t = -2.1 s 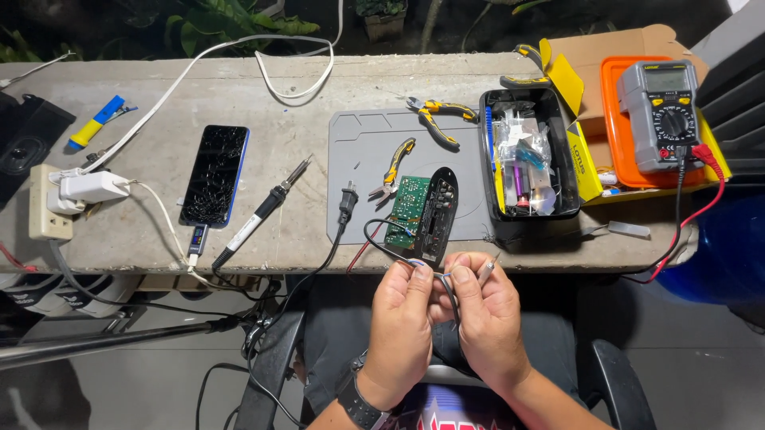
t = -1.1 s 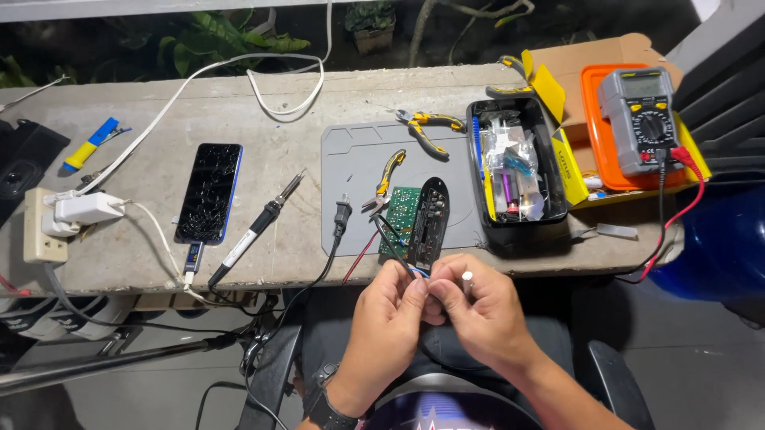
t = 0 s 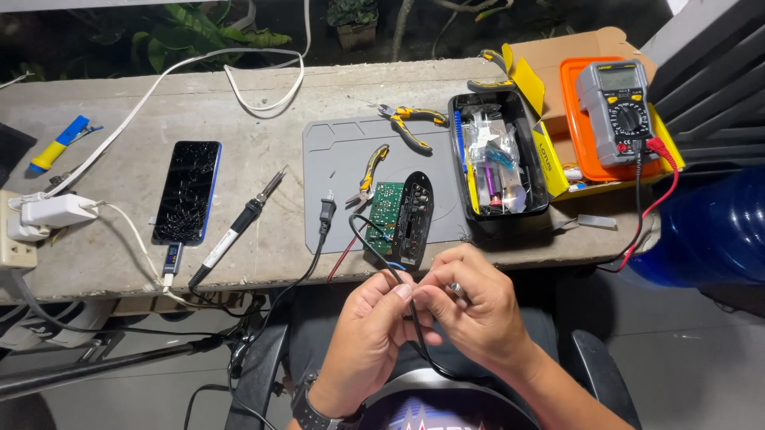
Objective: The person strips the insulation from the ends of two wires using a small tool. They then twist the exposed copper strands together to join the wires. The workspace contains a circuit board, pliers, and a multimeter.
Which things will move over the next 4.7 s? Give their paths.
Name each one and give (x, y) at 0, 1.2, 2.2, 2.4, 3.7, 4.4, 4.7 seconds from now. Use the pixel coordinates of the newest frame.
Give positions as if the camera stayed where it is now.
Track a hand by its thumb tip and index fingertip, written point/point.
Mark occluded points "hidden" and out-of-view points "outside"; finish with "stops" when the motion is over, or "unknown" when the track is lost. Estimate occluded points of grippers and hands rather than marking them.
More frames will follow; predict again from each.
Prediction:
silver craft knife: (455, 290) (445, 301) (442, 303) (444, 303) (452, 309) stops
left hand: (410, 284)/(415, 295) (412, 282)/(414, 274) (417, 290)/(409, 281) (417, 290)/(409, 283) (409, 287)/(407, 274) stops
right hand: (421, 290)/(426, 293) (437, 303)/(429, 286) (433, 303)/(425, 290) stops

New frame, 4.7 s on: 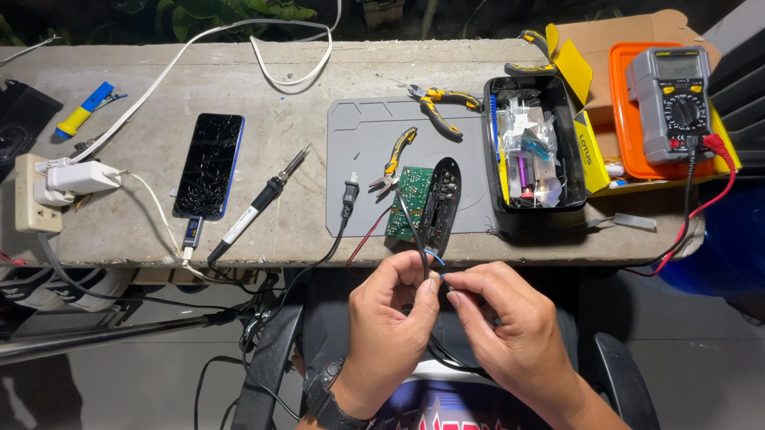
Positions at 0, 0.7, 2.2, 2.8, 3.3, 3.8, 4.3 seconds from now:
silver craft knife: (480, 305) (485, 312) (515, 304) (498, 310) (498, 317) (501, 296) (529, 288)
black cable with blue inner wires: (429, 293) (431, 296) (440, 291) (442, 293) (451, 287) (460, 280) (457, 280)
left hand: (435, 279)/(433, 262) (439, 283)/(434, 271) (456, 296)/(447, 280) (458, 301)/(450, 281) (450, 291)/(445, 306) (460, 281)/(454, 295) (460, 285)/(457, 298)
right hand: (453, 295)/(445, 284) (456, 300)/(448, 287) (472, 293)/(461, 277) (466, 294)/(460, 292) (471, 294)/(467, 295) (481, 277)/(475, 277) (491, 275)/(473, 267)

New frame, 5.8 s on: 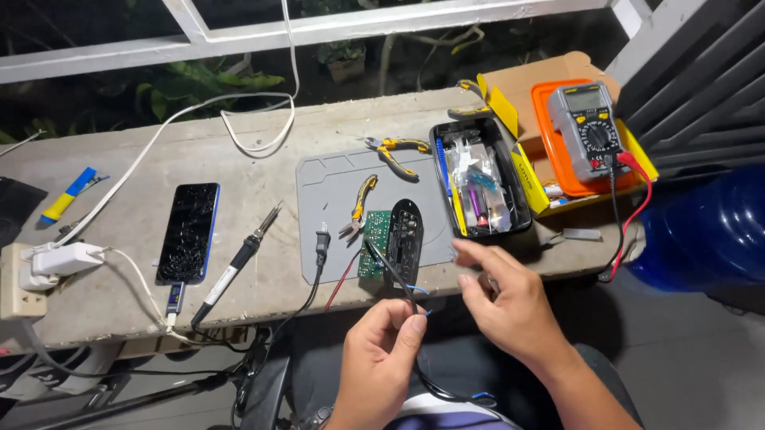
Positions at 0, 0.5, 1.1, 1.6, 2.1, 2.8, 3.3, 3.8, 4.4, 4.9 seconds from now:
silver craft knife: (493, 284) (484, 313) (472, 314) (473, 290) (426, 319) stops
black cable with blue inner wires: (415, 314) (431, 314) (421, 323) (407, 331) (390, 330) (397, 320) stops
left hand: (420, 318)/(416, 332) (437, 328)/(433, 330) (425, 314)/(391, 290) (405, 308)/(405, 306) (389, 304)/(393, 302) (400, 314)/(398, 311) (394, 313)/(394, 311) (399, 311)/(401, 311) (393, 310)/(400, 313) (392, 310)/(402, 315)
right hand: (464, 278)/(453, 243) (448, 299)/(444, 299) (438, 304)/(441, 321) (458, 299)/(445, 274) (424, 319)/(404, 304) stops

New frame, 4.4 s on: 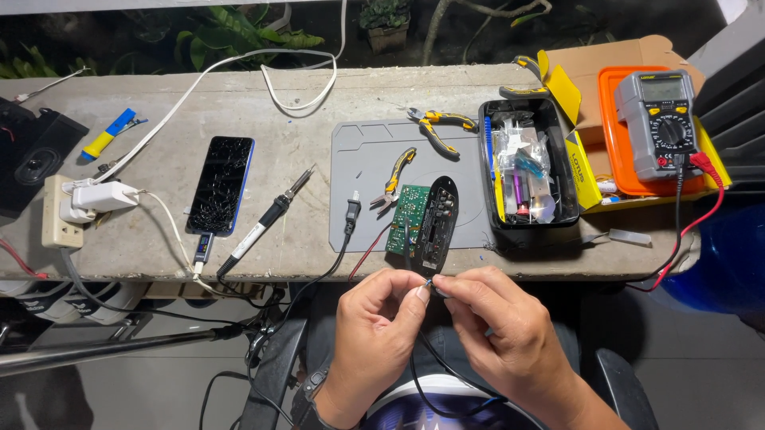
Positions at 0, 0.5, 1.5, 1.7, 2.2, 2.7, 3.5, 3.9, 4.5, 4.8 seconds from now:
silver craft knife: (460, 302) (461, 303) (466, 306) (466, 306) (465, 300) (482, 311) (509, 263) (501, 251) (389, 129) (353, 118)
black cable with blue inner wires: (426, 299) (427, 300) (430, 300) (431, 300) (431, 298) (439, 297) (427, 305) (407, 316) (394, 305) (388, 306)
left hand: (423, 288)/(429, 292) (422, 288)/(432, 294) (428, 291)/(433, 293) (428, 290)/(431, 292) (431, 290)/(432, 293) (438, 297)/(444, 298) (428, 296)/(431, 298) (410, 285)/(418, 288) (395, 288)/(405, 284) (388, 290)/(397, 284)
right hand: (452, 303)/(434, 284) (453, 301)/(437, 283) (460, 305)/(444, 285) (456, 306)/(443, 285) (465, 304)/(451, 284) (456, 296)/(449, 288) (502, 265)/(494, 237) (495, 257)/(475, 233) (389, 132)/(382, 125) (369, 111)/(361, 118)

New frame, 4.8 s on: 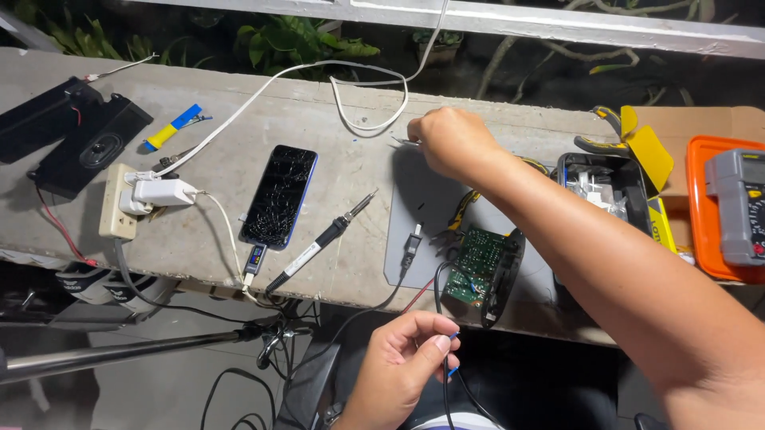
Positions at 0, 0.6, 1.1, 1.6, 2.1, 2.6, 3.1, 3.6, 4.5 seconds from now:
black cable with blue inner wires: (446, 356) (440, 349) (480, 364) (488, 375) (489, 380) (498, 381) (494, 375) (493, 377) (506, 378)
left hand: (448, 339)/(457, 334) (443, 336)/(449, 320) (479, 347)/(472, 331) (480, 362)/(484, 353) (483, 371)/(490, 370) (493, 370)/(491, 352) (492, 374)/(496, 353) (498, 378)/(499, 346) (498, 387)/(521, 350)
right hand: (438, 142)/(427, 147) (438, 142)/(430, 134) (502, 396)/(494, 380) (498, 396)/(501, 393) (507, 389)/(500, 385) (515, 392)/(512, 389) (508, 388)/(503, 385) (508, 378)/(510, 365) (516, 392)/(514, 388)

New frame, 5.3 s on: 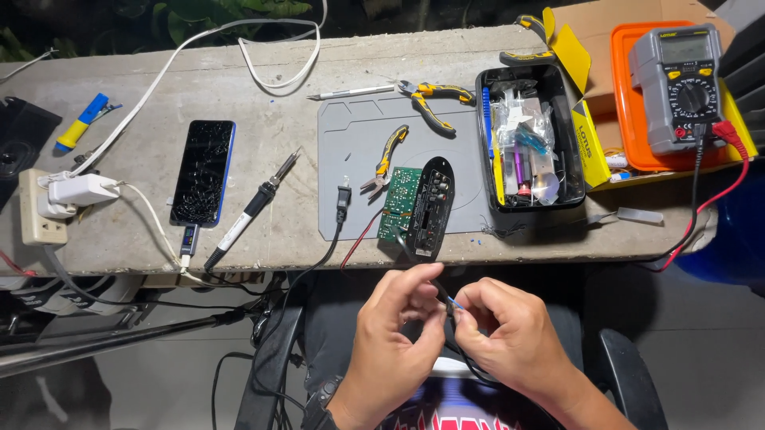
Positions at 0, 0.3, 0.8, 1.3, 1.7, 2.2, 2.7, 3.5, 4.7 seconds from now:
black cable with blue inner wires: (447, 301) (451, 300) (451, 310) (440, 307) (437, 310) (434, 309) (441, 311) (433, 304) (435, 306)
left hand: (438, 312)/(440, 269) (450, 316)/(449, 297) (452, 324)/(452, 329) (443, 314)/(435, 314) (445, 319)/(444, 322) (431, 315)/(441, 302) (444, 320)/(452, 307) (441, 308)/(432, 326) (441, 309)/(430, 324)
right hand: (465, 314)/(462, 319) (463, 314)/(460, 319) (471, 314)/(467, 317) (463, 311)/(456, 309) (452, 320)/(452, 324) (452, 314)/(449, 321) (452, 310)/(450, 319) (456, 308)/(453, 302) (460, 308)/(457, 308)

